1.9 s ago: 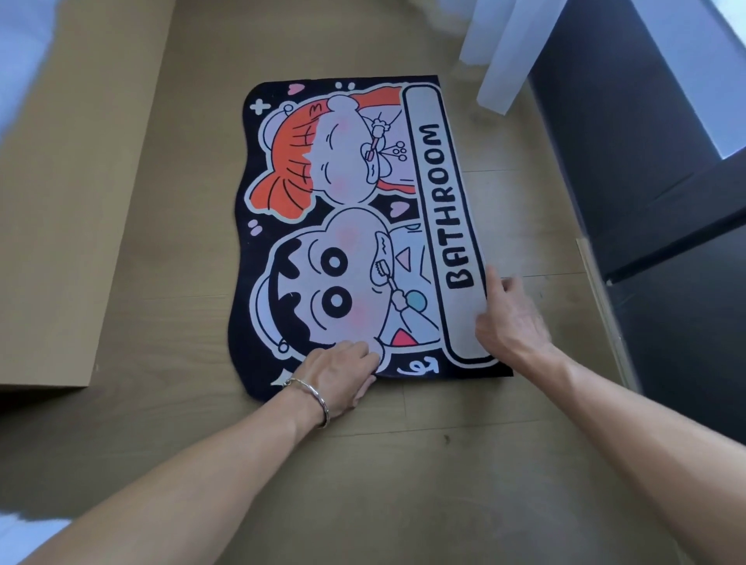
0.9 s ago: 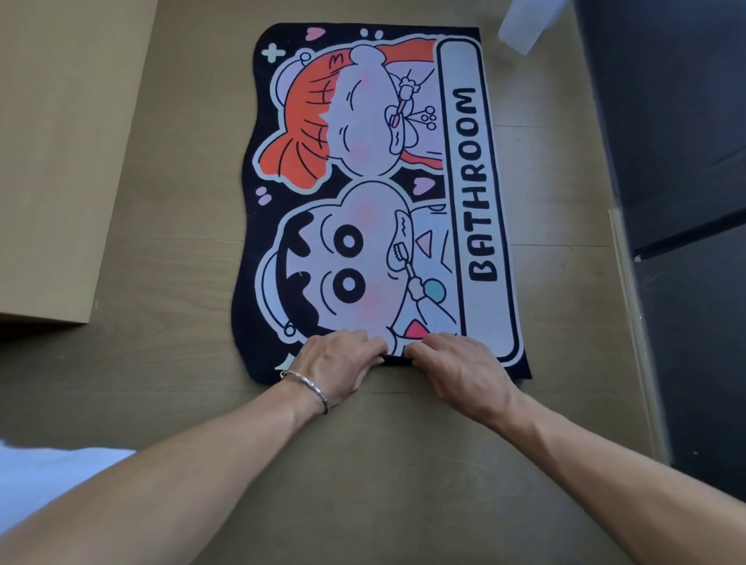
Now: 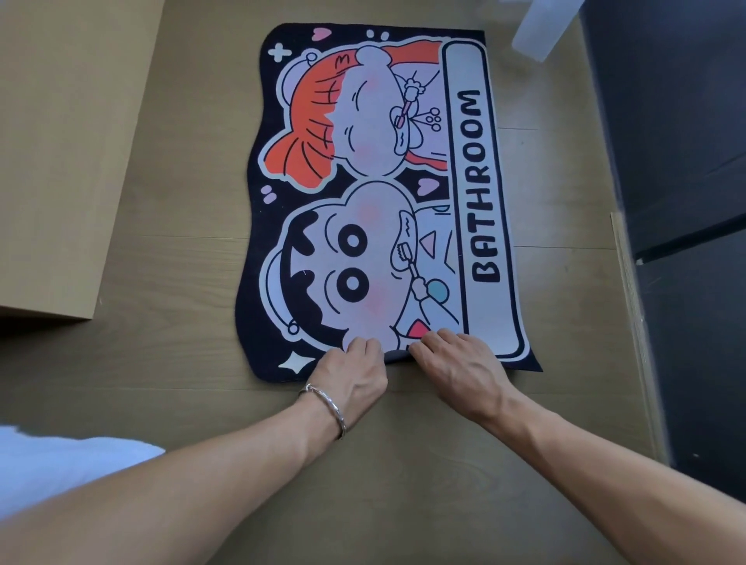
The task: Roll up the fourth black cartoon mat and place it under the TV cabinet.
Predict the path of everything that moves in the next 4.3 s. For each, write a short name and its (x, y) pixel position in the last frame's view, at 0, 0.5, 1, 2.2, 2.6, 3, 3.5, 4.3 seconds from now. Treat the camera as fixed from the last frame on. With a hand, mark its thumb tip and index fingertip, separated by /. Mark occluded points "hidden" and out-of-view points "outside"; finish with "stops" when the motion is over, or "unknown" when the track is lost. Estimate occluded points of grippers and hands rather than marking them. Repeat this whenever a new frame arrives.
black cartoon bathroom mat: (380, 196) (378, 192) (378, 190) (378, 189) (378, 191) (379, 194) (381, 190) (391, 211)
left hand: (346, 371)/(359, 361) (319, 377)/(348, 366) (319, 361)/(344, 357) (324, 318)/(340, 311) (319, 321)/(344, 310) (318, 316)/(344, 312) (336, 322)/(338, 299) (333, 360)/(340, 347)
right hand: (451, 365)/(432, 366) (449, 362)/(429, 354) (448, 351)/(423, 337) (423, 315)/(419, 309) (433, 315)/(436, 316) (432, 325)/(440, 323) (437, 328)/(443, 322) (462, 341)/(466, 338)

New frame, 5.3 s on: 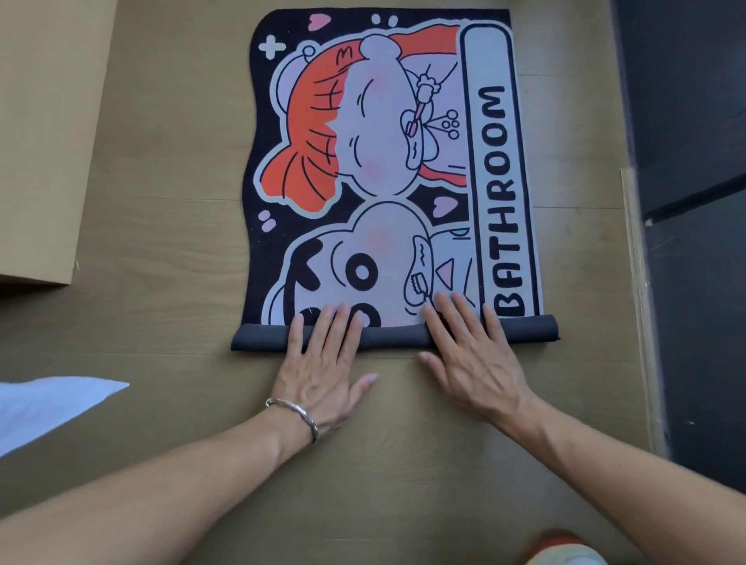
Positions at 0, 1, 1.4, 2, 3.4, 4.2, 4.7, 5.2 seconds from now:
black cartoon bathroom mat: (387, 193) (390, 168) (389, 165) (388, 155) (389, 233) (384, 243) (383, 227) (384, 208)
left hand: (371, 369)/(349, 313) (370, 248)/(357, 213) (372, 248)/(364, 204) (360, 311)/(368, 257) (317, 346)/(340, 314) (338, 383)/(347, 331) (380, 339)/(377, 283) (369, 305)/(371, 254)
right hand: (422, 339)/(436, 309) (416, 232)/(424, 194) (403, 257)/(416, 230) (388, 265)/(397, 248) (429, 360)/(435, 330) (387, 378)/(401, 351) (391, 336)/(406, 299) (383, 279)/(399, 234)

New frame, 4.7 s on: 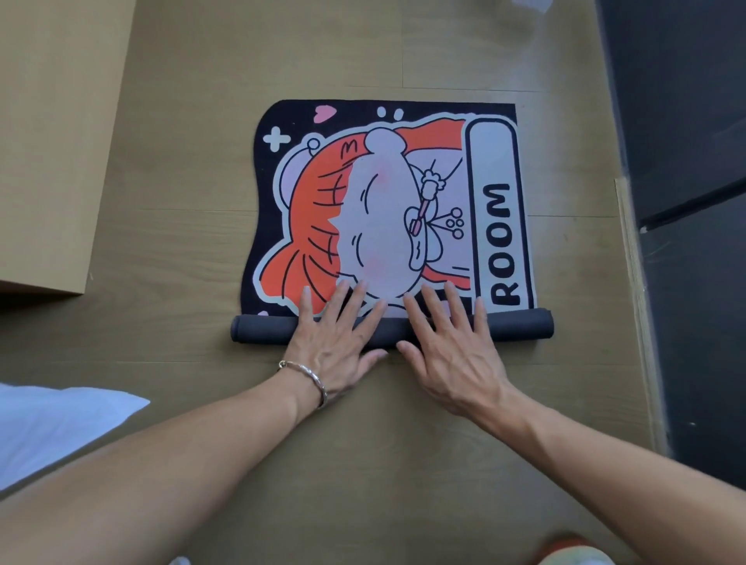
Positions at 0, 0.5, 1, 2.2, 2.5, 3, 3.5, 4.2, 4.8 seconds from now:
black cartoon bathroom mat: (389, 235) (390, 217) (389, 203) (393, 281) (392, 274) (394, 256) (396, 234) (394, 236) (391, 318)
left hand: (388, 344)/(384, 290) (377, 311)/(378, 262) (376, 284)/(383, 239) (365, 365)/(386, 326) (373, 351)/(371, 308) (390, 330)/(381, 276) (385, 281)/(380, 229) (354, 275)/(379, 240) (369, 337)/(392, 294)
right hand: (399, 341)/(412, 305) (391, 286)/(405, 243) (406, 274)/(425, 248) (400, 385)/(414, 339) (393, 334)/(411, 324) (390, 292)/(410, 259) (403, 274)/(408, 234) (398, 255)/(403, 222) (385, 396)/(401, 343)

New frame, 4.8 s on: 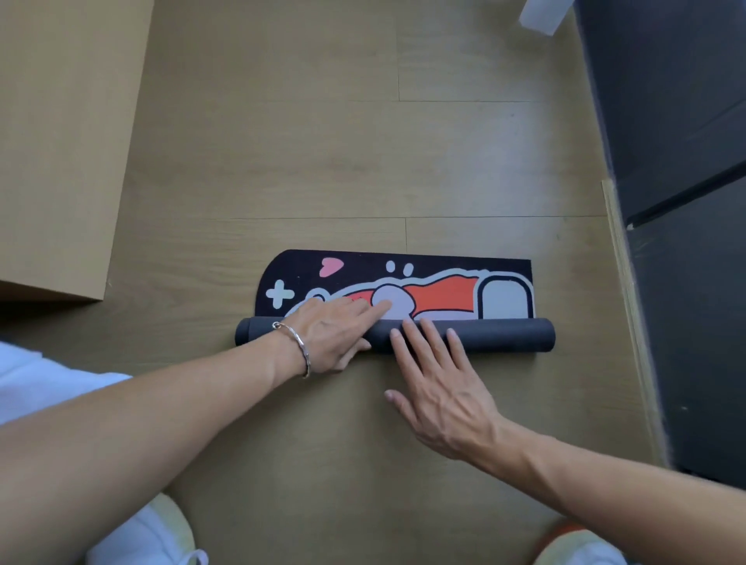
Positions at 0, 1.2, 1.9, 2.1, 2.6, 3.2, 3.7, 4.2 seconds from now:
black cartoon bathroom mat: (394, 315) (398, 270) (408, 175) (433, 32) (509, 100) (573, 202) (624, 239) (614, 247)
left hand: (374, 333)/(394, 292) (379, 285)/(379, 237) (412, 195)/(378, 175) (455, 41)/(404, 40) (506, 44)/(511, 69) (537, 212)/(536, 186) (563, 266)/(561, 244) (584, 292)/(575, 262)
right hand: (391, 388)/(405, 339) (408, 296)/(399, 280) (437, 130)/(447, 144) (439, 1)/(457, 30) (489, 23)/(461, 70) (558, 186)/(586, 176) (626, 257)/(639, 231) (623, 263)/(631, 242)

